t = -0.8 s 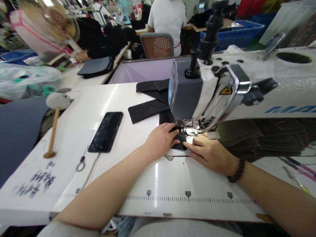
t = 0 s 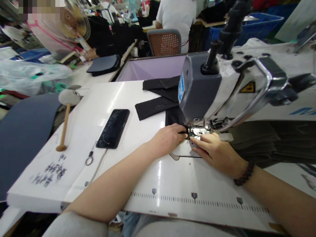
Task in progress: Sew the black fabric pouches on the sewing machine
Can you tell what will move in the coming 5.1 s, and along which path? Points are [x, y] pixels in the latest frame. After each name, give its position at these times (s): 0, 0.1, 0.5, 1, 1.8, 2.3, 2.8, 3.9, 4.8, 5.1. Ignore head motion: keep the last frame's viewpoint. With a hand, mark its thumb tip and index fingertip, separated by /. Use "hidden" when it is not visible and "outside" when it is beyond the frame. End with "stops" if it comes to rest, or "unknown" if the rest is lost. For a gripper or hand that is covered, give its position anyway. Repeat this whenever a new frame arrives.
black fabric pouch: [176, 119] [176, 119] [175, 115] [174, 116] [172, 118] [164, 149] [163, 142] [161, 125] [172, 143] [172, 138]
left hand: [186, 140]/[186, 139] [186, 138]/[186, 137] [185, 134]/[185, 133] [185, 135]/[185, 134] [187, 141]/[185, 136] [188, 166]/[191, 160] [187, 160]/[188, 155] [182, 139]/[186, 135] [150, 137]/[153, 121] [183, 155]/[182, 143]
right hand: [194, 148]/[191, 140] [194, 147]/[191, 138] [194, 147]/[191, 138] [194, 147]/[191, 139] [195, 146]/[192, 139] [200, 162]/[197, 157] [197, 161]/[196, 157] [195, 151]/[193, 142] [197, 152]/[194, 146] [196, 160]/[191, 155]

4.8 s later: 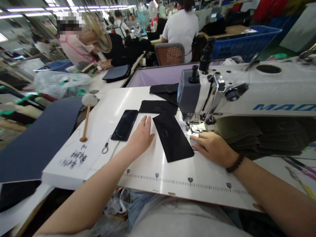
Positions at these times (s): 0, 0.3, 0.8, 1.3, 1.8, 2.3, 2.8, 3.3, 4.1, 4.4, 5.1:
black fabric pouch: [173, 136] [173, 133] [178, 126] [178, 124] [179, 124] [178, 122] [177, 117] [176, 113] [163, 129] [164, 136] [165, 131]
left hand: [155, 131]/[158, 119] [182, 147]/[181, 138] [188, 138]/[185, 131] [187, 136]/[186, 130] [188, 135]/[186, 129] [187, 145]/[187, 144] [187, 138]/[186, 137] [186, 134]/[186, 131] [189, 147]/[181, 143] [186, 152]/[182, 152] [184, 146]/[184, 146]
right hand: [194, 145]/[192, 140] [192, 151]/[189, 147] [194, 144]/[192, 142] [194, 143]/[192, 139] [193, 143]/[191, 139] [193, 148]/[191, 146] [192, 142]/[190, 137] [191, 140]/[189, 135] [192, 141]/[190, 134] [194, 143]/[192, 139] [192, 148]/[192, 145]

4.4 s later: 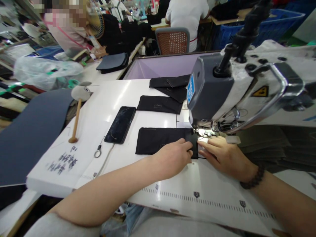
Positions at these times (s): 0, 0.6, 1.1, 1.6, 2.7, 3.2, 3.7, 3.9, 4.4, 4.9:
black fabric pouch: [166, 142] [168, 136] [167, 125] [167, 122] [160, 104] stops
left hand: [192, 161]/[187, 159] [190, 154]/[189, 153] [189, 140]/[192, 138] [188, 136]/[191, 134] unknown
right hand: [202, 151]/[199, 145] [200, 158]/[198, 152] [199, 149]/[197, 142] [200, 150]/[197, 141] [218, 169]/[217, 164] [291, 169]/[278, 161] [263, 144]/[257, 140] [262, 145]/[255, 143] [253, 145]/[249, 142] [279, 144]/[265, 138]

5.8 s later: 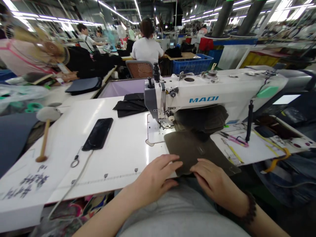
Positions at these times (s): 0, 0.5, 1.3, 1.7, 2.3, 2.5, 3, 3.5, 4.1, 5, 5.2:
olive fabric panel with black backing: [197, 153] [192, 155] [152, 162] [156, 164] [154, 150] [154, 151] [157, 153] [157, 153] [158, 152] [156, 152] [159, 153]
left hand: [176, 182]/[184, 164] [175, 181]/[180, 169] [150, 181]/[154, 183] [127, 200]/[136, 174] [129, 161]/[132, 157] [129, 162]/[126, 145] [132, 161]/[134, 153] [129, 160]/[134, 153] [130, 158]/[134, 152] stops
right hand: [199, 173]/[190, 173] [194, 178]/[186, 180] [179, 179]/[168, 170] [177, 160]/[177, 159] [171, 150]/[173, 139] [172, 153]/[170, 142] [172, 153]/[171, 148] [171, 153]/[171, 147] [172, 151]/[172, 150] unknown

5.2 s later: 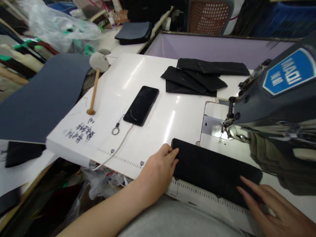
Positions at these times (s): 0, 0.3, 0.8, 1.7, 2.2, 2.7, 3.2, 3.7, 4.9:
olive fabric panel with black backing: [215, 172] [211, 169] [209, 169] [208, 167] [208, 168] [211, 170] [209, 167] [206, 163] [215, 127]
left hand: [176, 158]/[180, 152] [176, 157]/[181, 150] [177, 157]/[180, 150] [179, 158]/[179, 149] [182, 158]/[179, 149] [203, 167]/[209, 157] [212, 179]/[209, 151] [190, 165]/[197, 155] [221, 145]/[219, 129]
right hand: [258, 199]/[237, 190] [247, 189]/[240, 178] [250, 188]/[240, 180] [250, 185]/[240, 174] [249, 184]/[239, 175] [234, 180]/[221, 168] [217, 183]/[215, 162] [220, 181]/[223, 161] [235, 157]/[226, 147]

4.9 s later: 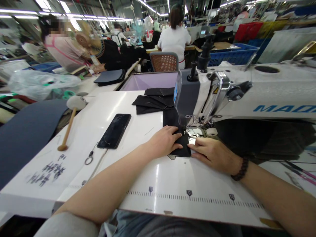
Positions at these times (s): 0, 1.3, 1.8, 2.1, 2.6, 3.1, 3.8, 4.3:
olive fabric panel with black backing: [175, 133] [176, 130] [176, 130] [175, 129] [174, 123] [173, 118] [172, 117] [171, 116]
left hand: [183, 146]/[181, 135] [182, 143]/[181, 132] [182, 145]/[182, 141] [184, 152]/[184, 150] [182, 143]/[184, 142] [182, 139]/[182, 137] [182, 139]/[183, 137] [182, 140]/[181, 133]
right hand: [193, 153]/[188, 147] [193, 150]/[187, 145] [192, 150]/[188, 147] [192, 155]/[189, 152] [190, 150]/[187, 143] stops

